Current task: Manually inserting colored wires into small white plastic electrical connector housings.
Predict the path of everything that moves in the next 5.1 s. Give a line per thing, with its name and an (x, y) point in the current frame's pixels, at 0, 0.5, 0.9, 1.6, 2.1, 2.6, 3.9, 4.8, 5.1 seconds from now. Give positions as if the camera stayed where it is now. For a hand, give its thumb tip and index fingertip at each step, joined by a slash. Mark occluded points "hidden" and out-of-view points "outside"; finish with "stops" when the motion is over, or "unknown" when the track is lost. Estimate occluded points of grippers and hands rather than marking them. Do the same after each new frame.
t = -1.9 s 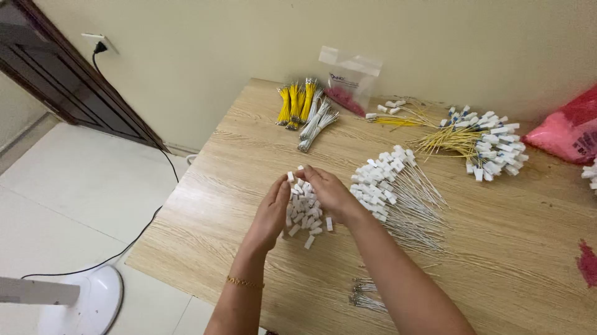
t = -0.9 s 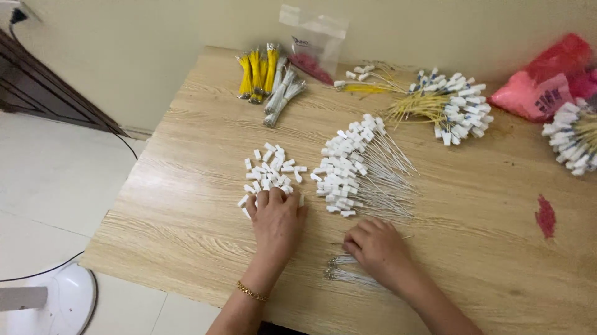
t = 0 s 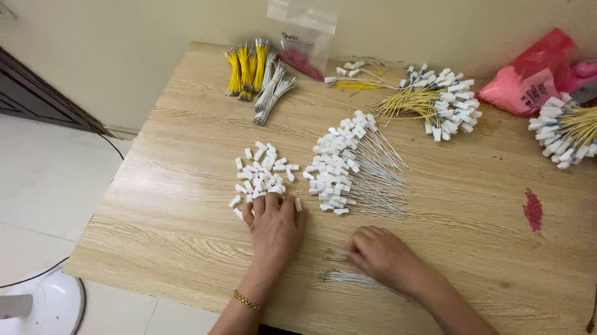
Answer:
small bunch of white wires: (343, 254) (374, 207) (376, 206) (375, 207) (379, 207) (372, 213) (380, 198) (370, 194) (367, 192)
white connector housing: (298, 205) (306, 201) (338, 206) (348, 208) (343, 211) (345, 212) (346, 202) (355, 198) (354, 194)
left hand: (303, 212)/(291, 202) (307, 209)/(307, 196) (336, 210)/(342, 201) (343, 208)/(348, 210) (340, 214)/(344, 204) (349, 220)/(351, 202) (339, 209)/(347, 198) (347, 200)/(353, 196) (349, 197)/(353, 195)
right hand: (348, 260)/(357, 256) (370, 216)/(369, 213) (364, 216)/(362, 213) (360, 215)/(357, 213) (362, 216)/(360, 213) (356, 219)/(357, 220) (368, 209)/(368, 202) (367, 206)/(370, 201) (363, 206)/(369, 201)

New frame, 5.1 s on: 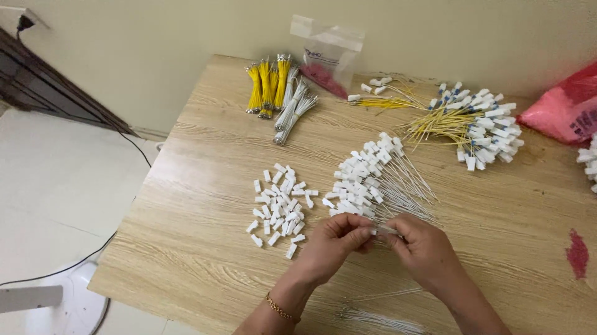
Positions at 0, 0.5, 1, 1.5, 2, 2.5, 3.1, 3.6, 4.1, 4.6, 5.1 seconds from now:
small bunch of white wires: (387, 231) (396, 205) (395, 212) (395, 217) (396, 216) (390, 223) (401, 204) (397, 209) (392, 214) (403, 219) (403, 221)
white connector housing: hidden hidden (362, 204) (365, 211) (365, 215) (367, 216) hidden hidden hidden hidden hidden
white connector housing: hidden hidden hidden hidden hidden hidden hidden (340, 205) (365, 216) (370, 214) (371, 217)
left hand: (367, 230)/(370, 228) (314, 194)/(308, 189) (358, 208)/(364, 198) (359, 212)/(363, 206) (360, 214)/(363, 208) (366, 216)/(368, 213) (307, 203)/(303, 197) (348, 209)/(357, 200) (374, 217)/(377, 217) (364, 213)/(370, 205) (363, 215)/(368, 211)
right hand: (381, 239)/(387, 234) (391, 211)/(393, 209) (386, 217)/(383, 211) (388, 225)/(389, 212) (387, 224)/(389, 218) (382, 227)/(385, 219) (393, 211)/(397, 197) (393, 213)/(389, 217) (388, 222)/(383, 221) (394, 223)/(391, 217) (394, 227)/(396, 217)

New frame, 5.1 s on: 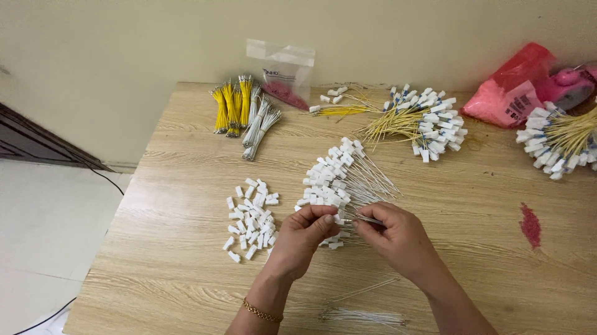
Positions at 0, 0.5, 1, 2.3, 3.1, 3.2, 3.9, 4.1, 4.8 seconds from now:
left hand: (329, 218)/(334, 213) (332, 220)/(339, 217) (333, 215)/(338, 215) (329, 210)/(335, 203) (328, 209)/(332, 206) (329, 209)/(333, 206) (331, 211)/(336, 212) (323, 206)/(330, 207) (329, 210)/(334, 210)

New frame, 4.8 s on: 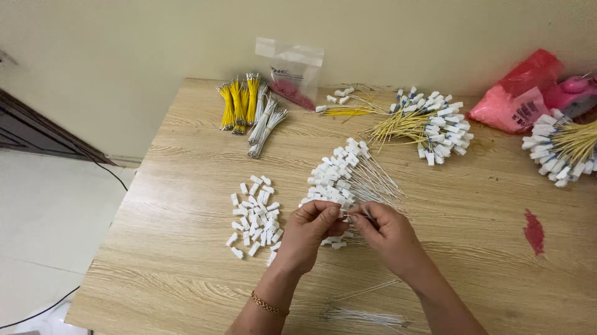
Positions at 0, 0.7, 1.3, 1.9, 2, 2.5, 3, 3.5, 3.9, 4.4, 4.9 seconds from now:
small bunch of white wires: (365, 214) (355, 213) (367, 202) (365, 211) (365, 213) (369, 214) (367, 217) (370, 216) (367, 217) (364, 217) (360, 207)
left hand: (332, 209)/(337, 209) (336, 208)/(340, 208) (270, 178)/(263, 176) (334, 211)/(339, 203) (336, 211)/(340, 211) (332, 209)/(338, 206) (339, 212)/(345, 214) (329, 210)/(337, 208) (334, 213)/(342, 213) (335, 209)/(342, 210) (274, 183)/(259, 173)
right hand: (355, 218)/(353, 214) (348, 216)/(347, 218) (363, 205)/(368, 202) (354, 216)/(352, 213) (354, 217)/(352, 215) (358, 217)/(355, 212) (356, 216)/(352, 211) (358, 218)/(358, 216) (353, 221)/(356, 222) (353, 219)/(353, 219) (358, 208)/(353, 206)

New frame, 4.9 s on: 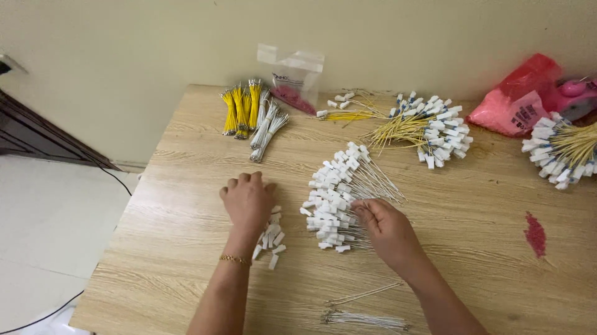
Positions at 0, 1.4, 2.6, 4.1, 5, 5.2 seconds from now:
small bunch of white wires: (359, 208) (368, 213) (373, 214) (362, 204) (366, 216) (368, 216)
left hand: (274, 185)/(260, 175) (327, 212)/(339, 207) (330, 211)/(331, 206) (275, 206)/(271, 206) (328, 208)/(333, 200) (324, 205)/(327, 200)

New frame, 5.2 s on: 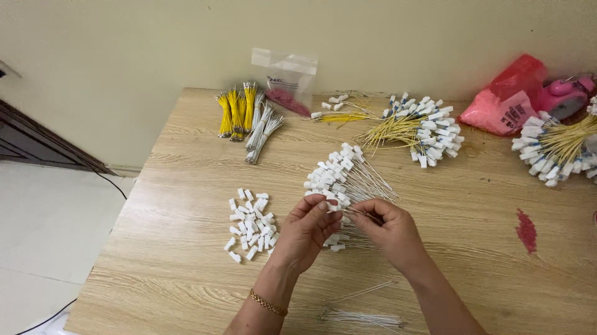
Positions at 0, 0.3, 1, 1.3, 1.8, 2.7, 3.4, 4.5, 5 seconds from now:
left hand: (320, 204)/(324, 199) (324, 208)/(326, 202) (329, 212)/(332, 204) (328, 210)/(332, 203) (329, 207)/(333, 203) (291, 197)/(287, 187) (329, 208)/(333, 204) (330, 218)/(330, 206) (329, 212)/(331, 206)

